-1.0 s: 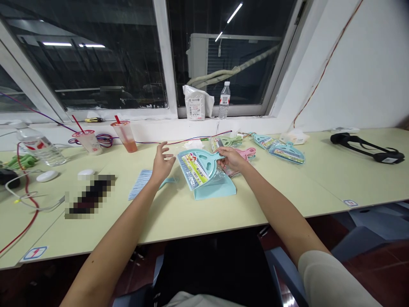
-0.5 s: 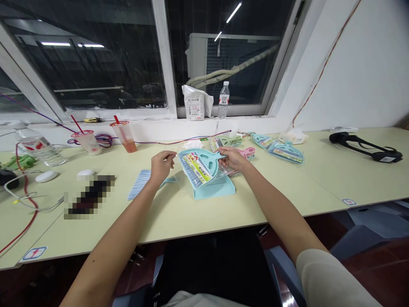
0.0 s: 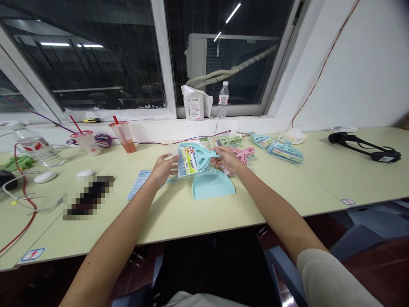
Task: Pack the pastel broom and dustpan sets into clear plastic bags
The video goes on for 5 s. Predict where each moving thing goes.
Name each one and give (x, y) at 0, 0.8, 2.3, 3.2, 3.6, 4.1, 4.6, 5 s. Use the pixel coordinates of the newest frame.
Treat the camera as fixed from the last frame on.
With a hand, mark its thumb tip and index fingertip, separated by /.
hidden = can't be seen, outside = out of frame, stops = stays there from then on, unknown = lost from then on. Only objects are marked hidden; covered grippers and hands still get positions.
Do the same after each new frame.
bagged teal broom and dustpan set: (195, 159) (189, 155) (199, 176) (204, 173) (207, 173) (216, 174) (209, 169) (208, 170)
left hand: (181, 156)/(174, 153) (168, 155)/(165, 155) (184, 162)/(177, 162) (185, 162)/(186, 162) (187, 166)/(189, 165) (194, 174)/(197, 173) (186, 156)/(184, 156) (191, 161)/(190, 164)
right hand: (214, 149)/(213, 151) (205, 163)/(206, 157) (209, 159)/(209, 157) (217, 157)/(216, 157) (219, 157)/(218, 157) (222, 157)/(222, 156) (223, 153)/(223, 153) (222, 149)/(221, 156)

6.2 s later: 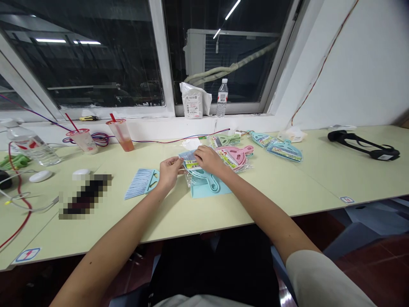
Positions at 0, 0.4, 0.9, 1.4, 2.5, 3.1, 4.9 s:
bagged teal broom and dustpan set: (201, 170) (199, 165) (200, 167) (202, 166) (199, 169) (198, 164) (197, 158)
right hand: (196, 156)/(195, 158) (210, 146)/(209, 146) (213, 146)/(213, 148) (220, 144)/(224, 149) (207, 152)/(202, 152) (211, 147)/(210, 149) (213, 139)/(216, 145)

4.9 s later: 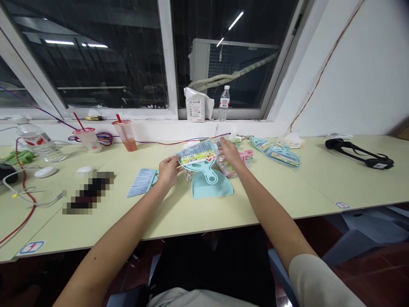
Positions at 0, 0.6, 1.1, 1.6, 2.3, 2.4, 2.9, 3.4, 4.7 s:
bagged teal broom and dustpan set: (200, 159) (195, 148) (217, 153) (231, 157) stops
teal dustpan: (212, 185) (212, 185) (212, 185) (212, 185) (210, 185) (206, 188) (209, 198) (208, 191) (200, 189)
teal hand broom with blue bristles: (146, 181) (146, 181) (146, 181) (146, 181) (150, 181) (151, 184) (154, 184) (188, 192) (197, 187)
left hand: (182, 156)/(181, 158) (186, 156)/(183, 156) (194, 168)/(195, 170) (194, 169)/(195, 171) (176, 178)/(178, 175) (171, 181)/(174, 175) (170, 180)/(173, 176) (194, 167)/(190, 166) (197, 164)/(192, 165)
right hand: (216, 141)/(218, 148) (214, 157)/(215, 155) unknown

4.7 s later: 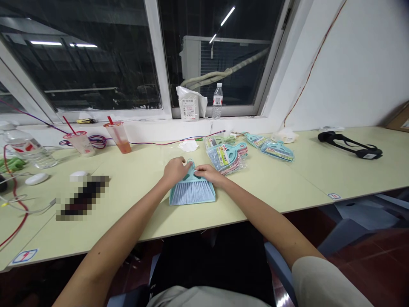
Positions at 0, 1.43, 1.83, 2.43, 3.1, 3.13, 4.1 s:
teal dustpan: (193, 188) (196, 189) (198, 180) (198, 186) (194, 183) stops
teal hand broom with blue bristles: (192, 187) (195, 188) (198, 179) (197, 185) (195, 183) stops
yellow printed label card: hidden hidden hidden (180, 169) (195, 178) (194, 182) (195, 188)
left hand: (192, 163)/(187, 165) (195, 170)/(187, 176) (183, 161)/(184, 168) (182, 174)/(181, 167) (186, 176)/(184, 174) (187, 179)/(185, 177) (186, 186)/(182, 182)
right hand: (194, 173)/(196, 175) (195, 172)/(202, 176) (200, 166)/(204, 168) (198, 172)/(201, 174) (199, 166)/(199, 171) (199, 165)/(198, 170) (198, 173)/(198, 174)

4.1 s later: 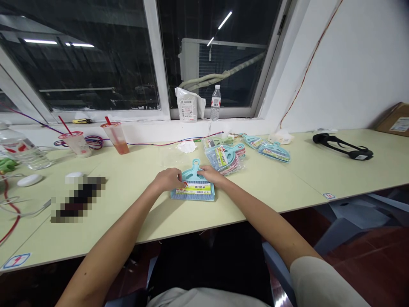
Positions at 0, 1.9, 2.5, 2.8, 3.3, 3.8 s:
teal dustpan: (194, 184) (152, 161) (167, 164) (169, 163) (173, 161) (167, 163)
teal hand broom with blue bristles: (194, 182) (152, 160) (168, 163) (170, 162) (174, 160) (168, 162)
yellow printed label card: (194, 189) (146, 160) (162, 163) (165, 163) (168, 160) (162, 162)
clear plastic bag: (174, 156) (179, 158) (204, 153) (202, 156) (198, 161) (203, 158)
left hand: (185, 187)/(180, 183) (140, 162)/(141, 158) (154, 163)/(156, 161) (157, 162)/(161, 159) (159, 161)/(164, 158) (155, 161)/(157, 159)
right hand: (196, 174)/(196, 175) (190, 154)/(190, 151) (215, 155)/(217, 145) (215, 157)/(215, 145) (205, 156)/(204, 154) (211, 160)/(208, 147)

